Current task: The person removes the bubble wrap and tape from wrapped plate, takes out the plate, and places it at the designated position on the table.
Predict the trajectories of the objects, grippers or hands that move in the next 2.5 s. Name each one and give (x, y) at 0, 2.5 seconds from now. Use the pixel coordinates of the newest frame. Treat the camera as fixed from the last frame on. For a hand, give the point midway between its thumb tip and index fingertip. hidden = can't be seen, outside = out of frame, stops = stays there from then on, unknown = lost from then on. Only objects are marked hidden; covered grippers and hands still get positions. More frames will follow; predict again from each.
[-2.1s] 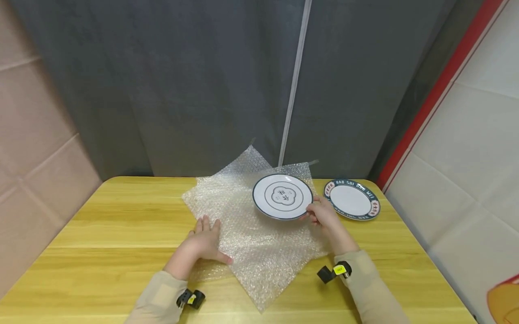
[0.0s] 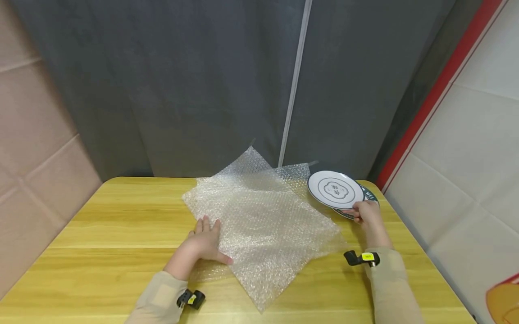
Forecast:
white plate with dark rim and floral emblem: (336, 190) (352, 199)
right hand: (358, 205) (375, 220)

